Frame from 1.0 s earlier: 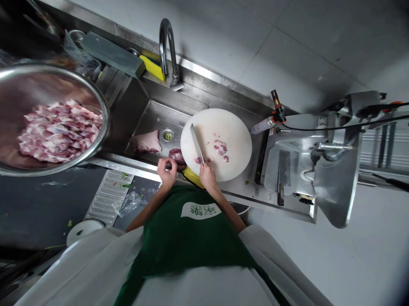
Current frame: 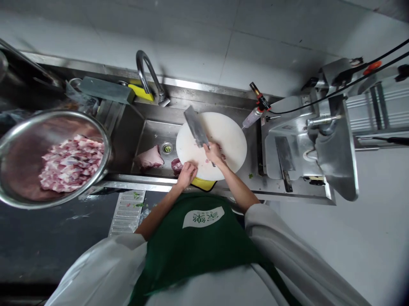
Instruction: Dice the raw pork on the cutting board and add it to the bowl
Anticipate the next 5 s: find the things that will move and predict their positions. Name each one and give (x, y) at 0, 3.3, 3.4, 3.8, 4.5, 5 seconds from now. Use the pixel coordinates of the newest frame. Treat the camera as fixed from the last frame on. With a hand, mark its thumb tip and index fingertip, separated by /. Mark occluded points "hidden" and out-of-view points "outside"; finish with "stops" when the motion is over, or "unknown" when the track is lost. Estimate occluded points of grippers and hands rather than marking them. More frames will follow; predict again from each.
steel cleaver: (196, 128) hidden (237, 157) (212, 145) (197, 153) (198, 154)
pink pork slab: hidden (203, 149) (205, 154) (195, 158) (191, 160) (194, 161)
left hand: (197, 168)/(198, 168) (204, 151)/(202, 148) (205, 158)/(202, 156) (191, 161)/(185, 159) (190, 161)/(185, 158) (193, 163)/(191, 160)

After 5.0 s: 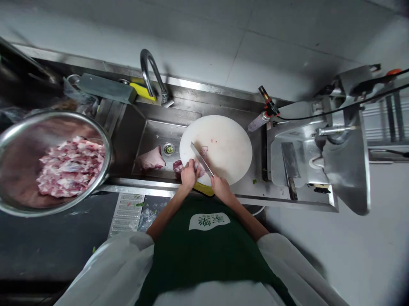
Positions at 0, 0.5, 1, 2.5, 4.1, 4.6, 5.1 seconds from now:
steel cleaver: (202, 161) (228, 156) (216, 141) (211, 164) hidden (239, 155) (223, 171)
pink pork slab: (198, 167) (201, 159) (204, 164) (202, 165) (199, 162) (201, 163) (207, 155)
left hand: (197, 170)/(195, 166) (202, 156)/(196, 153) (182, 162)/(181, 164) (203, 165)/(204, 164) (196, 168)/(200, 164) (199, 166)/(200, 163) (207, 160)/(203, 154)
right hand: (212, 179)/(212, 180) (234, 174)/(235, 177) (223, 166)/(222, 164) (220, 183)/(219, 184) unknown

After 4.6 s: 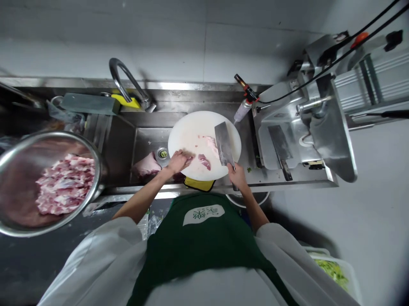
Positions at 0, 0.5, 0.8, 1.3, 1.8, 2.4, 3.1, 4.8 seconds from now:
steel cleaver: (225, 145) (213, 164) (218, 160) (219, 160) (201, 135) (205, 153) (195, 153) hidden
pink pork slab: (189, 159) (193, 150) (190, 155) (198, 153) (194, 158) (191, 158) (193, 161) hidden
left hand: (189, 162)/(190, 160) (194, 155)/(190, 150) (189, 152)/(185, 152) (198, 158)/(200, 151) (187, 156)/(187, 156) (183, 155)/(185, 156) (194, 159)/(197, 158) (213, 158)/(218, 157)
right hand: (228, 163)/(226, 169) (224, 180)/(225, 183) (229, 177)/(229, 180) (228, 177)/(228, 180) (213, 161)/(213, 161) (215, 172)/(215, 174) (203, 169)/(202, 167) unknown

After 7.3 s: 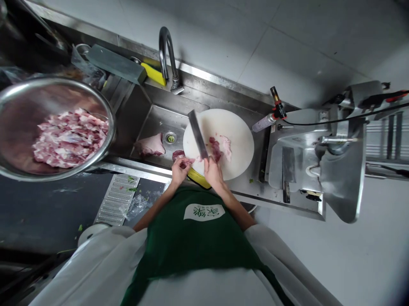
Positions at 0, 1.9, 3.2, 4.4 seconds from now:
steel cleaver: (199, 136) (217, 163) (218, 123) (209, 141)
fatty pork strip: (225, 145) (213, 113) (198, 158) (195, 161)
left hand: (190, 163)/(189, 162) (222, 117)/(214, 116) (194, 163)/(191, 162) (194, 165)/(190, 163)
right hand: (205, 161)/(205, 161) (226, 183)/(224, 187) (219, 153)/(218, 152) (214, 158)/(213, 161)

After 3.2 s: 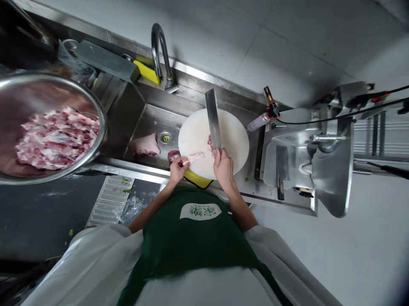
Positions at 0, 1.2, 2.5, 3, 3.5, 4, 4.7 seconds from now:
steel cleaver: (214, 122) (205, 140) (201, 151) (215, 148) (198, 140) (220, 145) (213, 154)
fatty pork strip: (194, 157) (191, 161) (181, 162) (197, 155) (194, 155) (200, 156) (199, 156)
left hand: (190, 162)/(187, 162) (190, 164)/(186, 162) (183, 162)/(178, 164) (196, 166)/(197, 163) (195, 158)/(196, 159) stops
right hand: (215, 152)/(214, 151) (210, 158)/(210, 160) (210, 167)/(210, 169) (221, 165)/(220, 167) (204, 159)/(203, 161) (223, 162)/(221, 165) (218, 170)/(217, 174)

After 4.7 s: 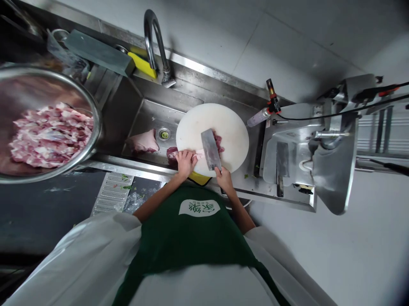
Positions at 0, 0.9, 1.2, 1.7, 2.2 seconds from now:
steel cleaver: (212, 151) (212, 155) (215, 147) (193, 145) (214, 127)
batch of diced red pork: (219, 143) (219, 143) (219, 143) (219, 143) (220, 152)
left hand: (195, 157)/(195, 156) (196, 156)/(194, 157) (195, 154)/(187, 151) (196, 159)/(197, 160) (198, 157)/(199, 155)
right hand: (217, 168)/(215, 172) (218, 170)/(217, 172) (221, 167)/(220, 170) (202, 165)/(202, 167) (217, 144)/(215, 149)

